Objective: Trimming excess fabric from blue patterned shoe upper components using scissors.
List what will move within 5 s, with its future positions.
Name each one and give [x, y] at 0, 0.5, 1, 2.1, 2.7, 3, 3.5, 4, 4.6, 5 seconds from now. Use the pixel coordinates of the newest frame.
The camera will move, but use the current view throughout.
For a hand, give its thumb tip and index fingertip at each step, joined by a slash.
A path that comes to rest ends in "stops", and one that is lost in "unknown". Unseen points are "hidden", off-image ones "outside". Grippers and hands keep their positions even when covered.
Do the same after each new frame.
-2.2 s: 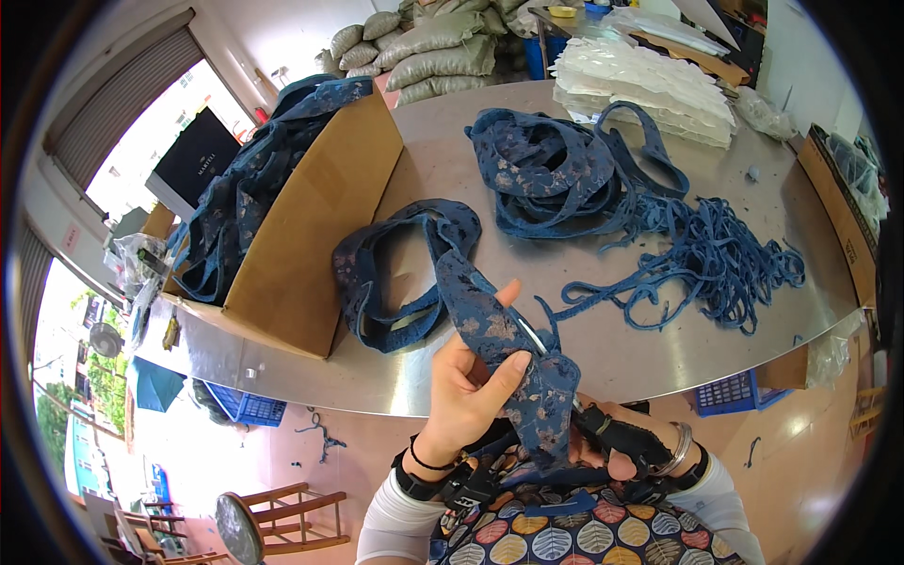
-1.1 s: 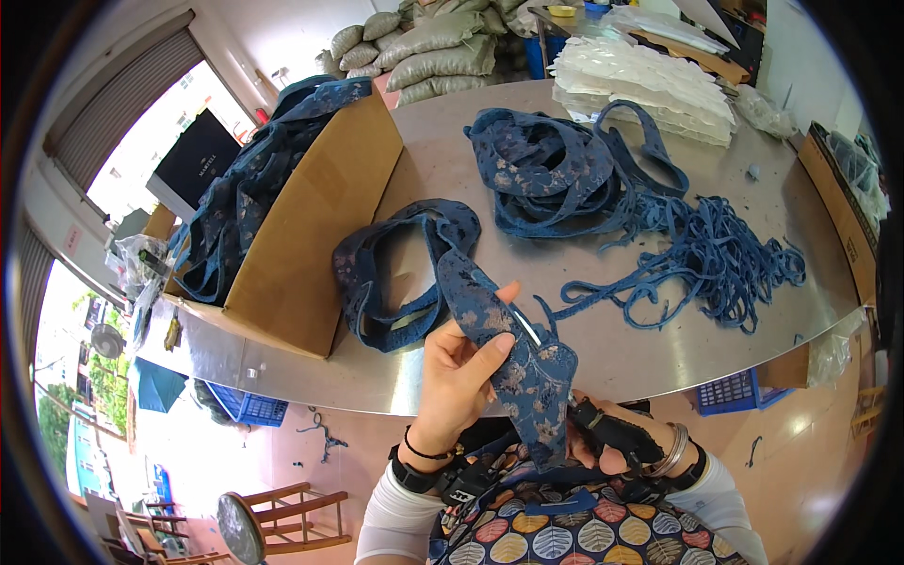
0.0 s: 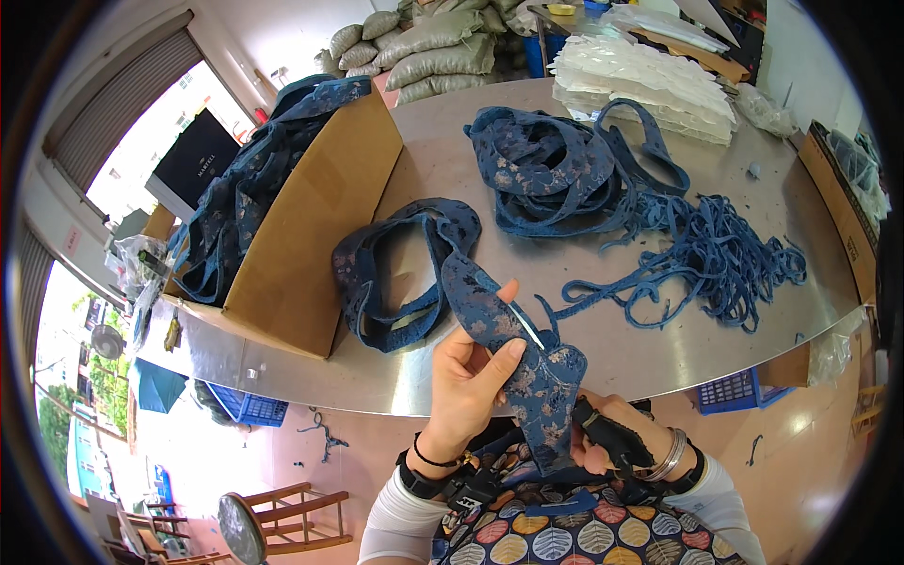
blue floral shoe upper: [518, 353] [520, 352] [522, 358] [484, 352] [484, 354] [481, 354] [491, 374] [463, 374] stops
black-handled scissors: [569, 387] [569, 388] [571, 392] [558, 408] [559, 410] [558, 409] [550, 400] [528, 414] stops
left hand: [519, 342]/[510, 293] [512, 335]/[510, 292] [520, 342]/[511, 290] [508, 368]/[472, 289] [509, 372]/[476, 292] [508, 371]/[473, 291] [464, 352]/[477, 319] [474, 389]/[465, 344] [482, 390]/[459, 346] [486, 394]/[462, 349]
right hand: [569, 470]/[572, 423] [591, 469]/[571, 427] [577, 470]/[568, 419] [580, 460]/[562, 446] [586, 431]/[561, 449] [579, 435]/[568, 447] [587, 453]/[555, 446] [566, 459]/[545, 466] [538, 446]/[536, 466] [570, 469]/[536, 475]

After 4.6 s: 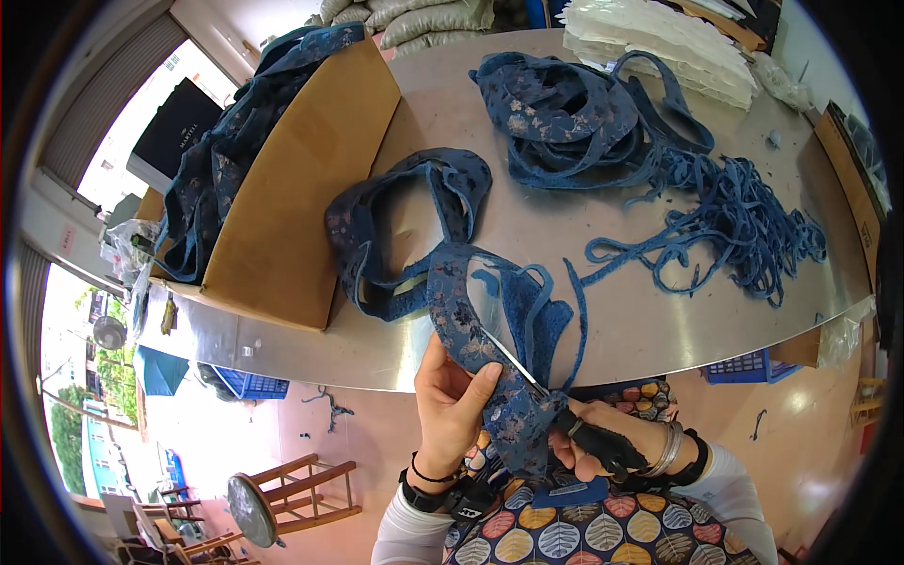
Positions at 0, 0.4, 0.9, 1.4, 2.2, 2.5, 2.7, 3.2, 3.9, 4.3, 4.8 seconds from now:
blue floral shoe upper: [473, 347] [478, 348] [481, 368] [476, 388] [466, 387] [467, 386] [468, 385] [462, 376] [472, 379] stops
black-handled scissors: [547, 395] [551, 397] [552, 421] [551, 437] [542, 439] [540, 437] [540, 435] [544, 426] stops
left hand: [501, 366]/[474, 314] [506, 370]/[477, 318] [509, 396]/[484, 350] [511, 416]/[485, 366] [495, 415]/[492, 396] [500, 413]/[499, 398] [502, 408]/[499, 393] [455, 378]/[476, 377] [498, 408]/[497, 388] [491, 399]/[494, 383] [491, 397]/[492, 378]
right hand: [562, 426]/[557, 446] [602, 457]/[558, 457] [591, 481]/[564, 472] [570, 495]/[569, 478] [567, 505]/[555, 464] [561, 507]/[557, 456] [556, 497]/[556, 457] [562, 488]/[564, 479] [573, 493]/[566, 474] [560, 488]/[571, 460] [571, 495]/[571, 461]

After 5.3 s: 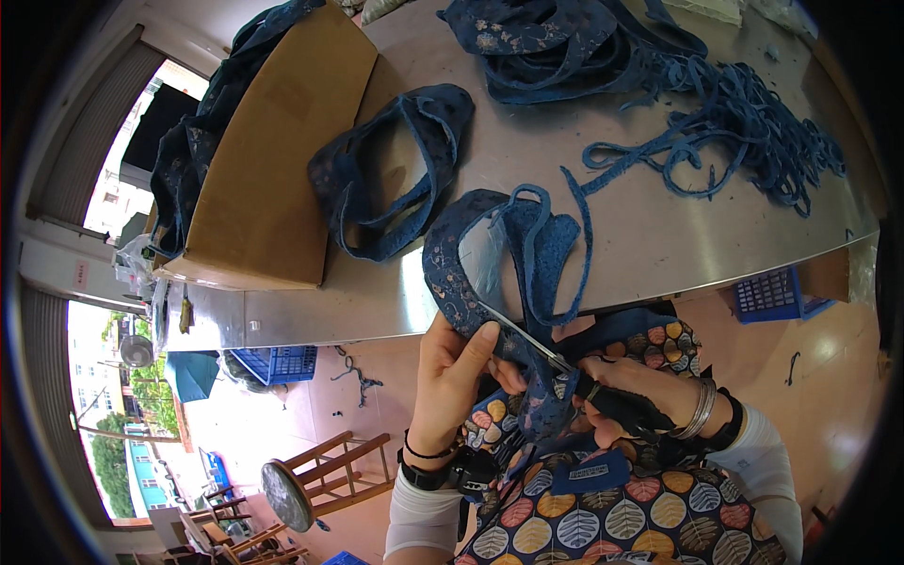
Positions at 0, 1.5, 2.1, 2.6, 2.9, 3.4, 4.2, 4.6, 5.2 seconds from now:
blue floral shoe upper: [463, 308] [496, 308] [514, 309] [510, 309] [511, 312] [508, 322] [508, 322] [516, 330] [519, 334]
left hand: [489, 329]/[495, 305] [511, 330]/[515, 300] [506, 314]/[508, 279] [503, 317]/[501, 278] [502, 318]/[507, 289] [473, 308]/[486, 276] [490, 319]/[494, 283] [479, 310]/[486, 279] [486, 317]/[484, 280]
right hand: [584, 443]/[602, 398] [590, 450]/[582, 390] [585, 454]/[572, 380] [580, 453]/[571, 386] [579, 454]/[578, 388] [581, 454]/[592, 390] [576, 458]/[582, 389] [591, 445]/[572, 382] [580, 456]/[583, 395]

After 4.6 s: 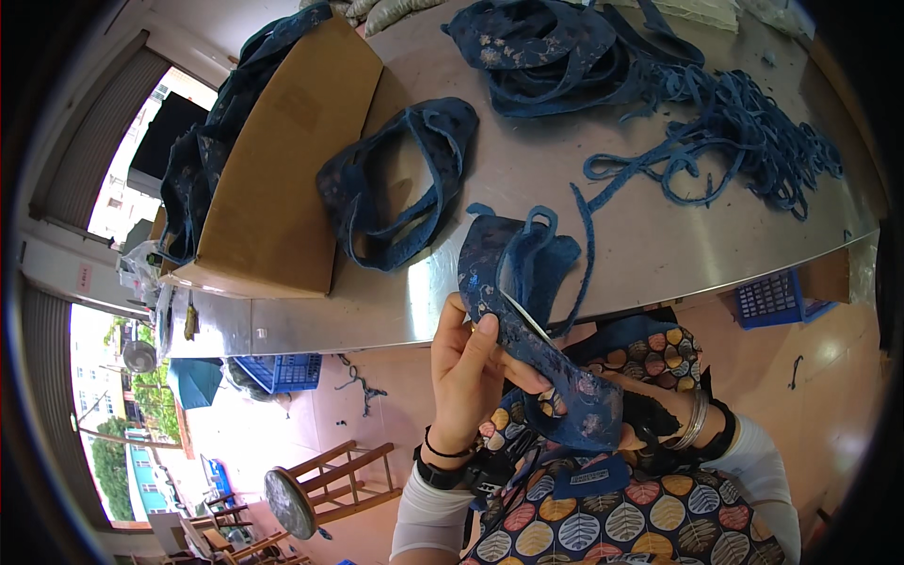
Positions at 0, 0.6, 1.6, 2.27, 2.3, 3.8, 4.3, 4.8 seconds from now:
blue floral shoe upper: [521, 336] [524, 340] [553, 343] [552, 347] stops
left hand: [485, 316]/[492, 286] [493, 324]/[490, 287] [519, 318]/[511, 274] [503, 311]/[510, 279] [501, 309]/[510, 277] [508, 320]/[516, 292] [511, 323]/[519, 296] [485, 301]/[512, 293]
right hand: [594, 450]/[576, 388] [583, 460]/[587, 401] [599, 444]/[570, 401] [606, 453]/[591, 409] unknown

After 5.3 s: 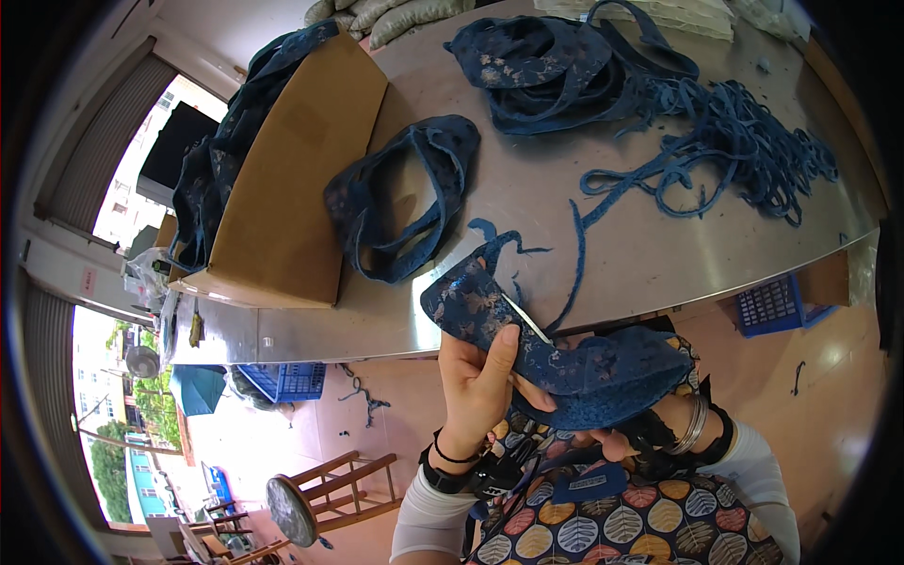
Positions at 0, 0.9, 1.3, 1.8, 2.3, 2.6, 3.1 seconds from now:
blue floral shoe upper: [548, 362] [554, 368] [554, 367] [551, 381] [555, 383] [556, 386] [561, 396]
left hand: [509, 329]/[479, 277] [530, 348]/[505, 294] [532, 344]/[513, 304] [534, 355]/[516, 320] [539, 361]/[523, 326] [544, 366]/[526, 329] [546, 385]/[536, 351]
right hand: [597, 459]/[583, 435] [598, 453]/[564, 413] [586, 440]/[568, 422] [594, 448]/[572, 419] [607, 454]/[575, 413] [605, 458]/[571, 415] [600, 456]/[565, 408]

